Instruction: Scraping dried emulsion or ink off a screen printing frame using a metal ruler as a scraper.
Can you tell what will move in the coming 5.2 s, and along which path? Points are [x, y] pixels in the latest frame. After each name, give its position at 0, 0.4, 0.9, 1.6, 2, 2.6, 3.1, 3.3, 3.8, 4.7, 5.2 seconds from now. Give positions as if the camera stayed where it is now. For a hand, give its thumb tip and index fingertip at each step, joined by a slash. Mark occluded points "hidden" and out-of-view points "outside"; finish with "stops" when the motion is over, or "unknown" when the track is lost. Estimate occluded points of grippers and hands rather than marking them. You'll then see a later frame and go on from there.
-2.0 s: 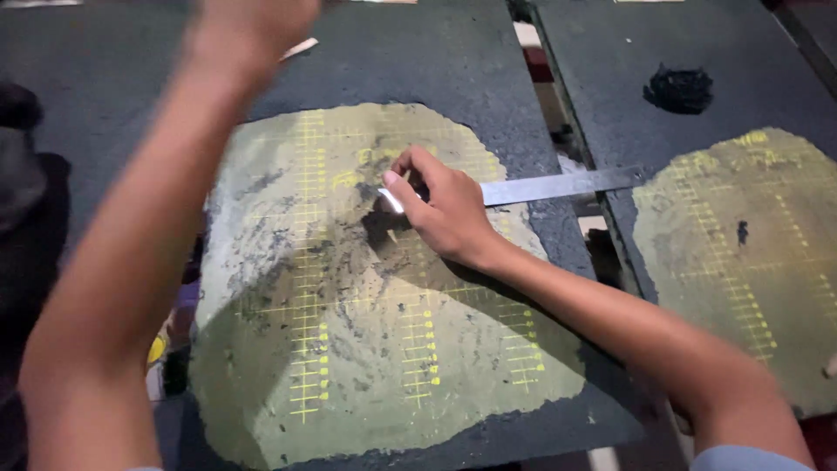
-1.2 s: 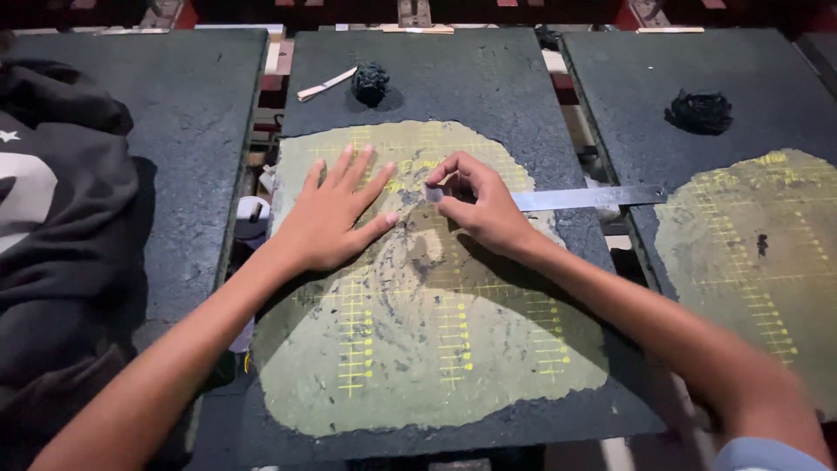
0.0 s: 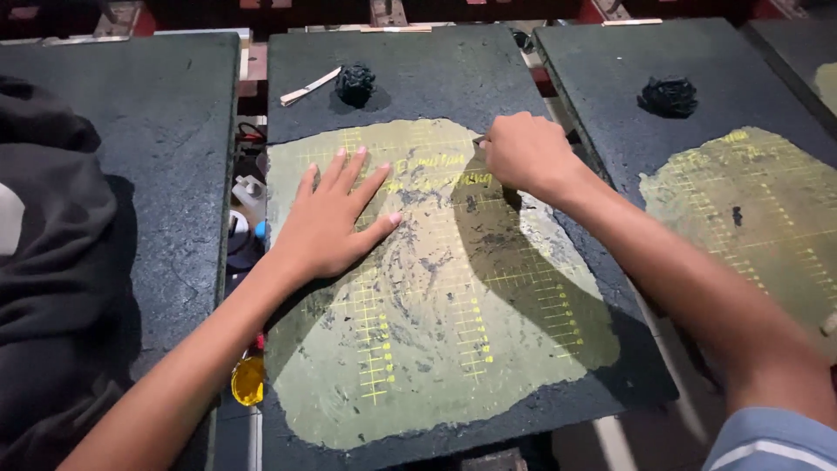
right hand: [490, 144]/[506, 170] [484, 147]/[504, 152] [481, 146]/[500, 158] [495, 129]/[510, 161] [498, 123]/[509, 151] [494, 151]/[505, 163] [512, 122]/[521, 142] [510, 131]/[519, 156] [509, 158]/[510, 168] [504, 131]/[509, 147] [492, 147]/[515, 163]

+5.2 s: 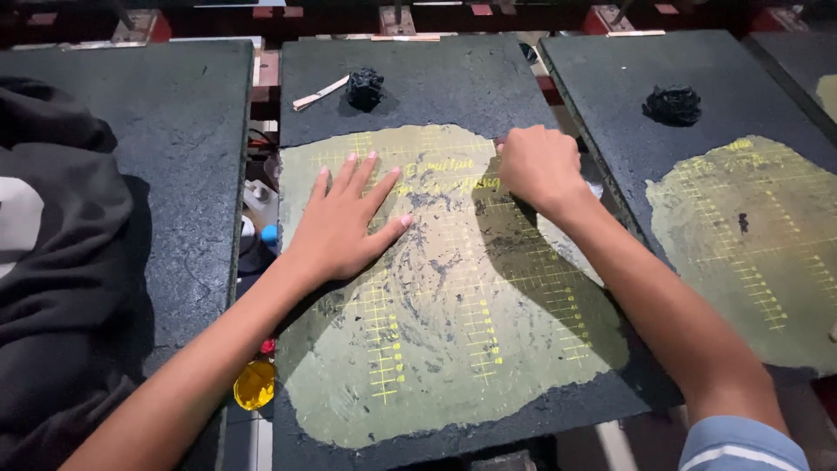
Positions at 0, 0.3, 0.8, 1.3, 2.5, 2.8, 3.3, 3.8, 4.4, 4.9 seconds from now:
right hand: [500, 152]/[523, 169] [502, 151]/[523, 164] [511, 137]/[522, 148] [492, 150]/[505, 163] [505, 163]/[499, 165] [501, 127]/[512, 144] [504, 152]/[499, 159] [504, 146]/[500, 162] [483, 136]/[500, 153] [485, 138]/[493, 153]

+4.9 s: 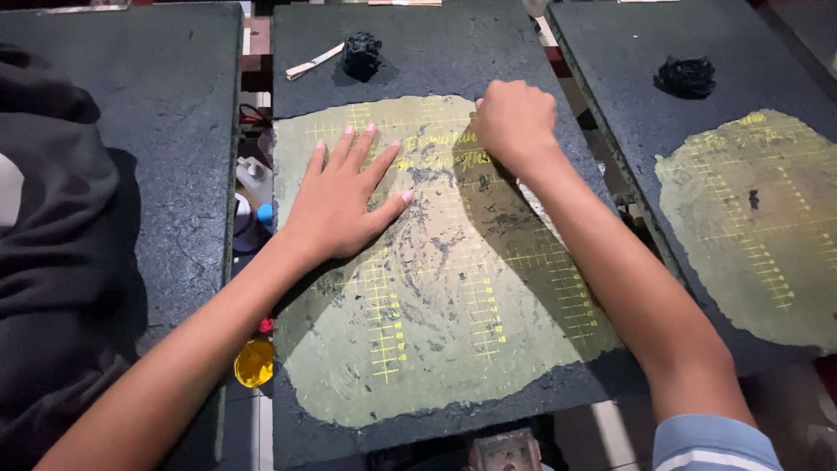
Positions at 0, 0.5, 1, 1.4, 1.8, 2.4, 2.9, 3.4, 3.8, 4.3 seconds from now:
right hand: [490, 110]/[498, 126] [454, 116]/[459, 125] [457, 104]/[461, 113] [456, 101]/[456, 108] [452, 109]/[451, 116] [451, 109]/[448, 114] [453, 112]/[451, 118] [446, 94]/[457, 99] [436, 85]/[451, 108] [440, 99]/[446, 101]

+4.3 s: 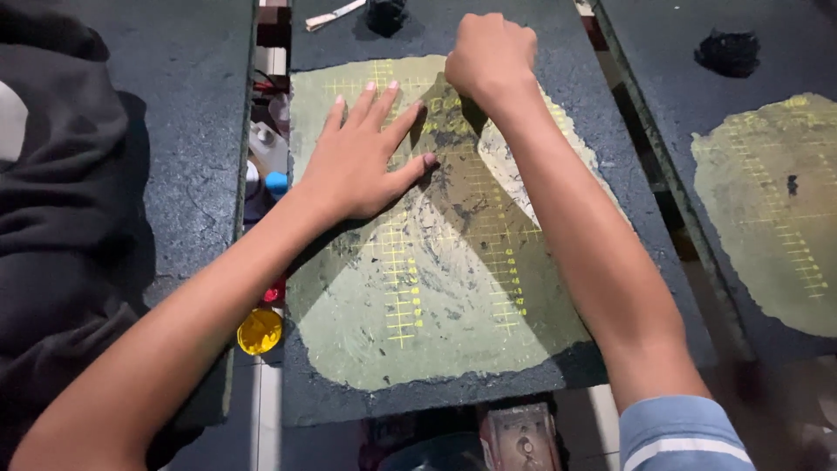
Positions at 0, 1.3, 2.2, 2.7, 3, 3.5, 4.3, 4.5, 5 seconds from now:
right hand: [467, 59]/[473, 62] [445, 42]/[471, 41] [452, 55]/[459, 58] [455, 33]/[460, 43] [437, 54]/[453, 68] [436, 58]/[450, 50] [420, 51]/[419, 48] [417, 54]/[417, 58] [414, 54]/[418, 55]

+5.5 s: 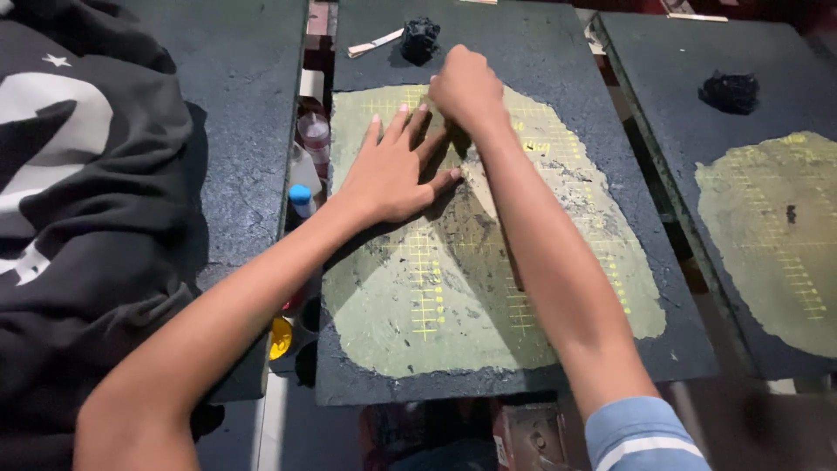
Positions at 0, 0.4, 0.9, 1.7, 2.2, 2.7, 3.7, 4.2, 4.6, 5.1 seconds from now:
left hand: [460, 171]/[447, 123] [460, 172]/[453, 120] [458, 172]/[449, 121] [457, 173]/[447, 123] [455, 171]/[447, 121] [458, 173]/[447, 121] [457, 174]/[448, 123] [453, 176]/[449, 124] [454, 177]/[439, 138] [435, 174]/[430, 148]
right hand: [440, 81]/[450, 87] [452, 67]/[465, 73] [457, 94]/[456, 90] [471, 48]/[478, 71] [466, 88]/[470, 89] [453, 65]/[474, 67] [424, 59]/[444, 61] [419, 83]/[425, 88] [413, 70]/[422, 73] [396, 98]/[393, 94]

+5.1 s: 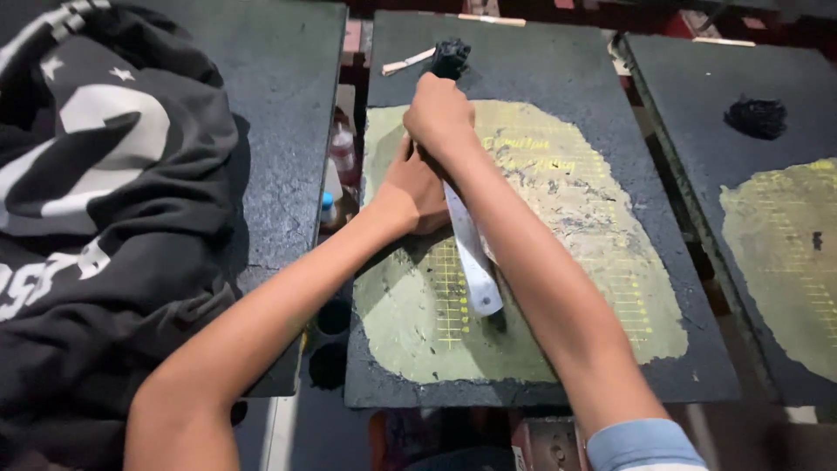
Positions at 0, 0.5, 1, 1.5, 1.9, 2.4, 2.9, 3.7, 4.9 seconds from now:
metal ruler: [462, 225] [466, 218] [469, 220] [452, 236] [505, 211] [487, 213] [441, 234] [424, 226] [599, 246]
left hand: [462, 190]/[458, 165] [471, 193]/[464, 147] [458, 195]/[442, 186] [456, 201]/[448, 190] [481, 192]/[464, 148] [469, 196]/[450, 166] [467, 204]/[456, 167] [451, 202]/[452, 169] [490, 191]/[474, 147]
right hand: [426, 117]/[424, 113] [423, 93]/[434, 93] [414, 117]/[415, 114] [410, 112]/[402, 107] [422, 100]/[430, 106] [410, 112]/[415, 115] [388, 120]/[392, 119] [377, 112]/[378, 106] [546, 150]/[539, 129]

